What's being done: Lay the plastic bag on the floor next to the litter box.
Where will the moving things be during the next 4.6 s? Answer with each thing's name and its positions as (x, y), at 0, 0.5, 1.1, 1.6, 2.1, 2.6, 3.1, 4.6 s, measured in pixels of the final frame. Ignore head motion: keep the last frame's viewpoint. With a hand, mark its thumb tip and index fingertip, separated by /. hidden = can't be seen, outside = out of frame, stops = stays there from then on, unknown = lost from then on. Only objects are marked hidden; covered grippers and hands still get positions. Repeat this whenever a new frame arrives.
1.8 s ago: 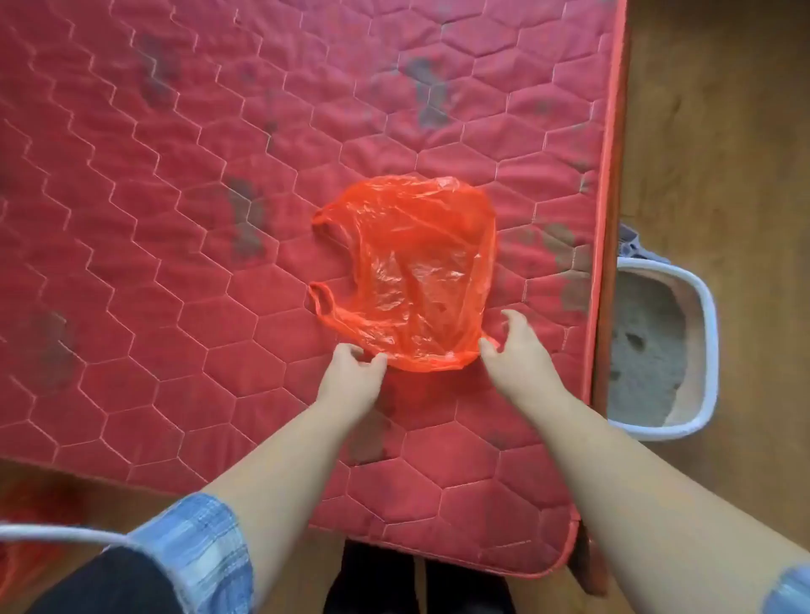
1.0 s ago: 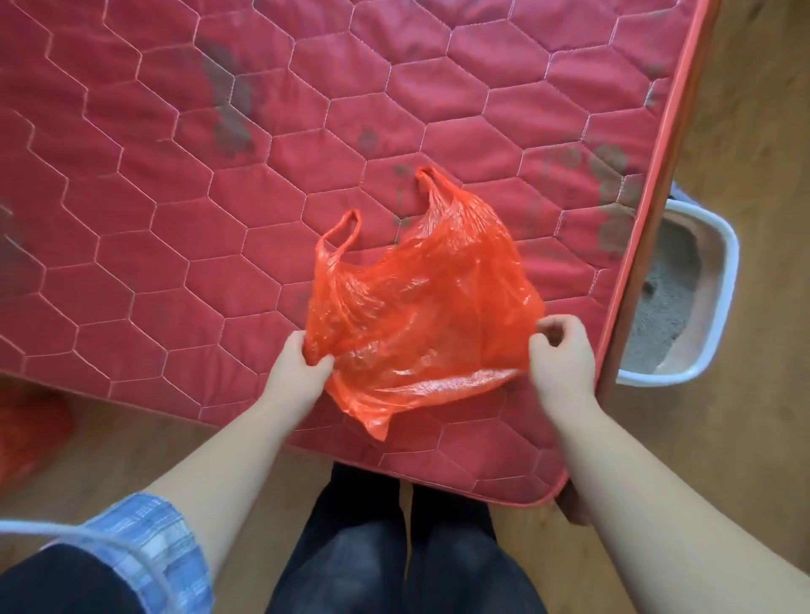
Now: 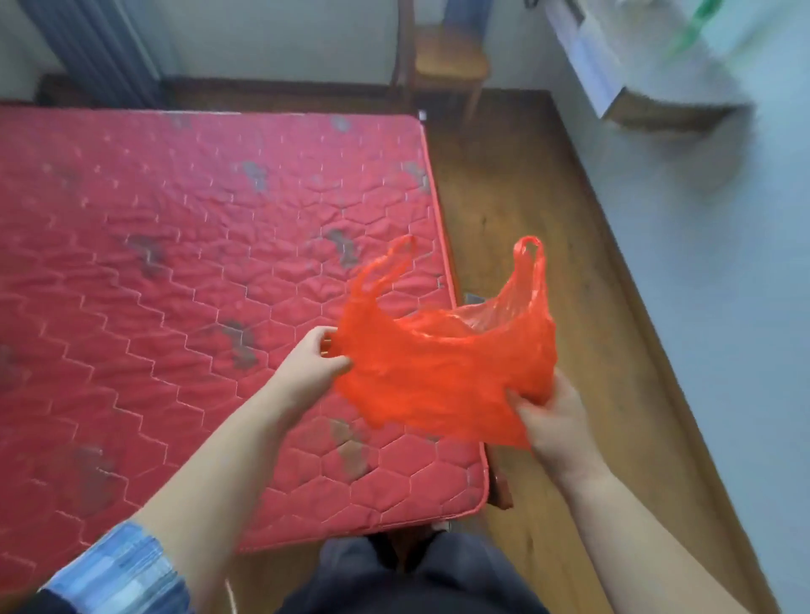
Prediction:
red plastic bag: (445, 373) (591, 487) outside outside outside outside outside (720, 273)
left hand: (348, 361)/(352, 337) (539, 371)/(528, 389) outside outside outside outside outside (697, 323)/(700, 326)
right hand: (490, 391)/(503, 375) (641, 522)/(643, 489) outside outside outside outside outside (761, 241)/(722, 246)

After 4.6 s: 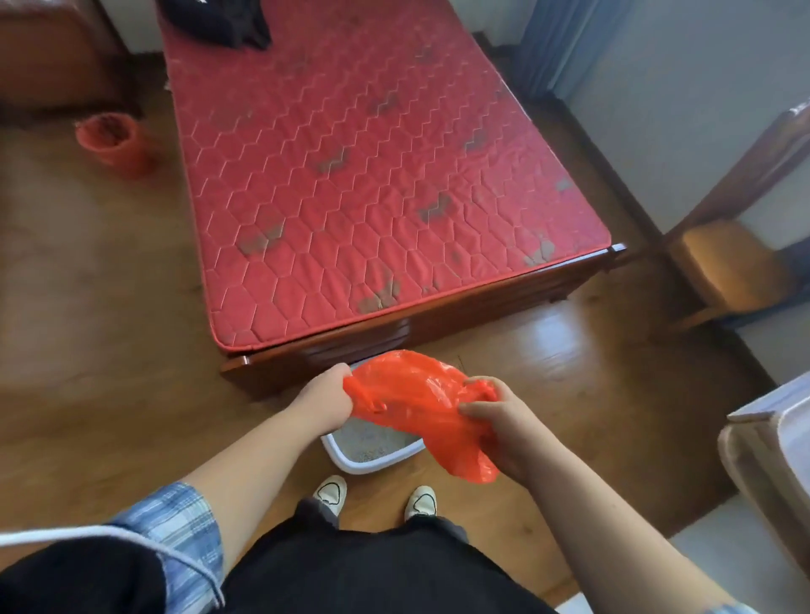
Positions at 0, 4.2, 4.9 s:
red plastic bag: (418, 403) (284, 454) (284, 455)
left hand: (358, 402)/(350, 396) (277, 466)/(271, 447) (269, 467)/(270, 457)
right hand: (455, 413)/(450, 390) (299, 443)/(289, 437) (292, 437)/(285, 437)

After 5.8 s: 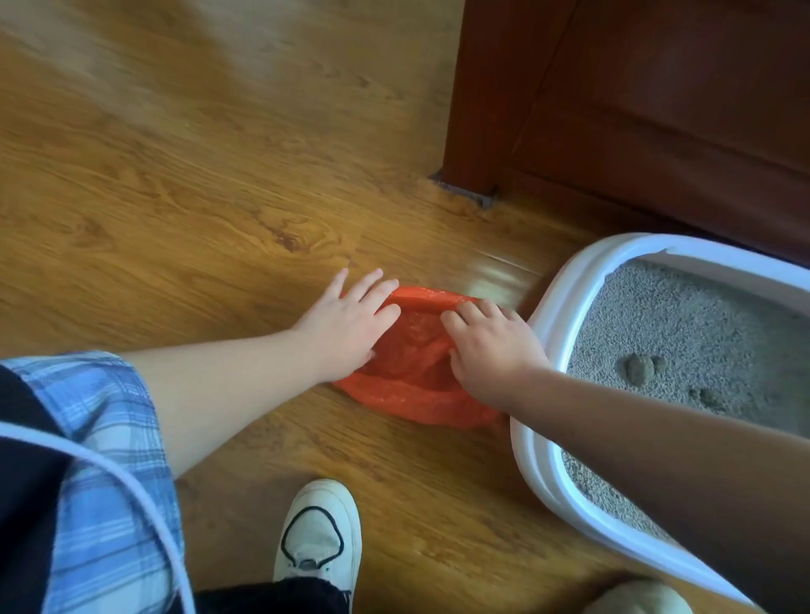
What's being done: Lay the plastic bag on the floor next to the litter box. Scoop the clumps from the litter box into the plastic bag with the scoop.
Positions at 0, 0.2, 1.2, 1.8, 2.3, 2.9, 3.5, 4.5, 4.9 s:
red plastic bag: (418, 357) (421, 401) stops
gray slotted litter scoop: hidden hidden outside outside outside outside (769, 414) (683, 390) (618, 371)
left hand: (374, 354)/(394, 303) (363, 395)/(403, 328) (734, 383)/(762, 343) outside outside outside (645, 376)/(677, 353) (559, 393)/(594, 338) (557, 389)/(587, 328)
right hand: (452, 350)/(448, 322) (443, 391)/(435, 320) (807, 419)/outside outside outside outside outside (736, 384)/(794, 432) (644, 366)/(692, 416)

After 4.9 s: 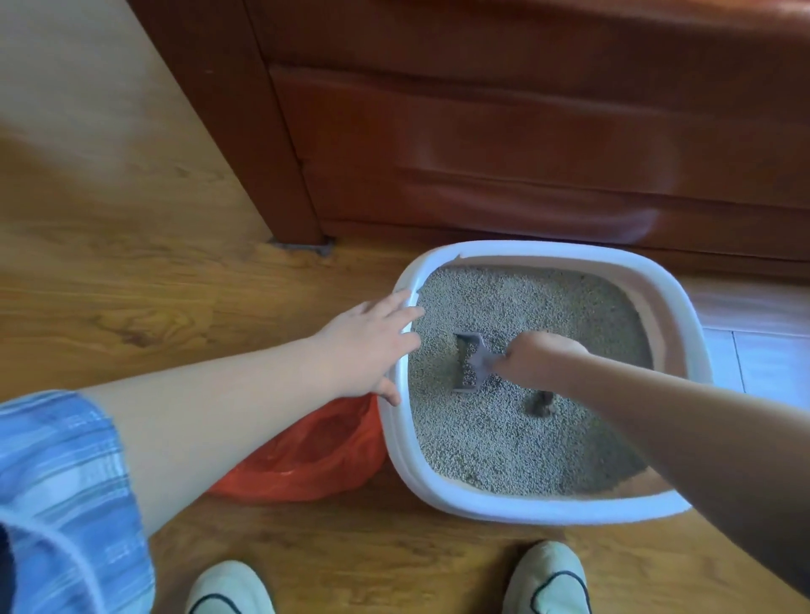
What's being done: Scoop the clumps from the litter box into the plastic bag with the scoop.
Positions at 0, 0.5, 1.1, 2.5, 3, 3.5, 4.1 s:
gray slotted litter scoop: (471, 362) (491, 354) (496, 352) (356, 315) (558, 346) (595, 367) (525, 367)
large gray litter clump: (477, 350) (483, 345) (490, 340) (303, 447) stops
small gray litter clump: (545, 361) (545, 361) (545, 361) (545, 361) (545, 361) (545, 361) (520, 356)
right hand: (474, 354)/(524, 382) (529, 373)/(546, 400) (533, 373)/(555, 401) (381, 315)/(434, 325) (589, 349)/(645, 370) (603, 358)/(667, 379) (552, 371)/(591, 395)

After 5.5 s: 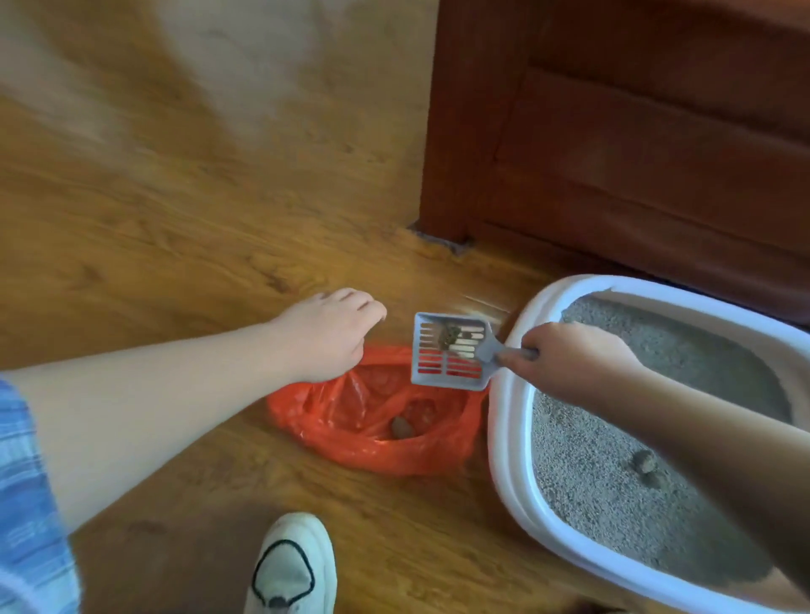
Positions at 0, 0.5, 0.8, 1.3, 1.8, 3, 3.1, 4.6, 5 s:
gray slotted litter scoop: (461, 351) (536, 351) (583, 351) (665, 351) (759, 502) (620, 437) (628, 421) hidden hidden
small gray litter clump: (448, 335) (374, 397) (335, 429) stops
oval gray litter clump: (644, 461) (644, 461) (644, 461) (644, 461) (644, 461) (634, 419) (633, 415) hidden hidden

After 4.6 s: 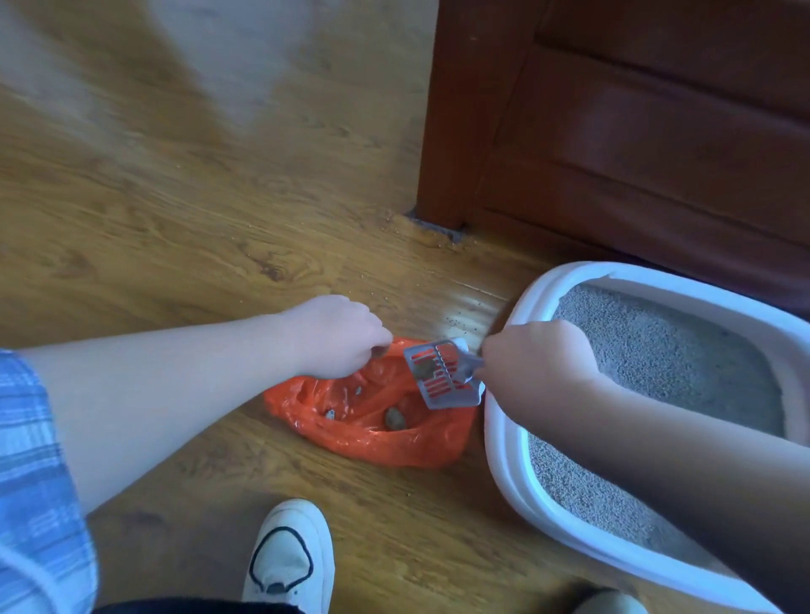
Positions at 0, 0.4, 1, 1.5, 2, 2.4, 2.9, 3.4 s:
gray slotted litter scoop: hidden hidden (609, 303) (721, 442) (687, 435) (722, 495) (615, 469) (627, 431)
round gray litter clump: (663, 479) (663, 479) (663, 479) (663, 479) (663, 479) (663, 479) (658, 450) (652, 423)

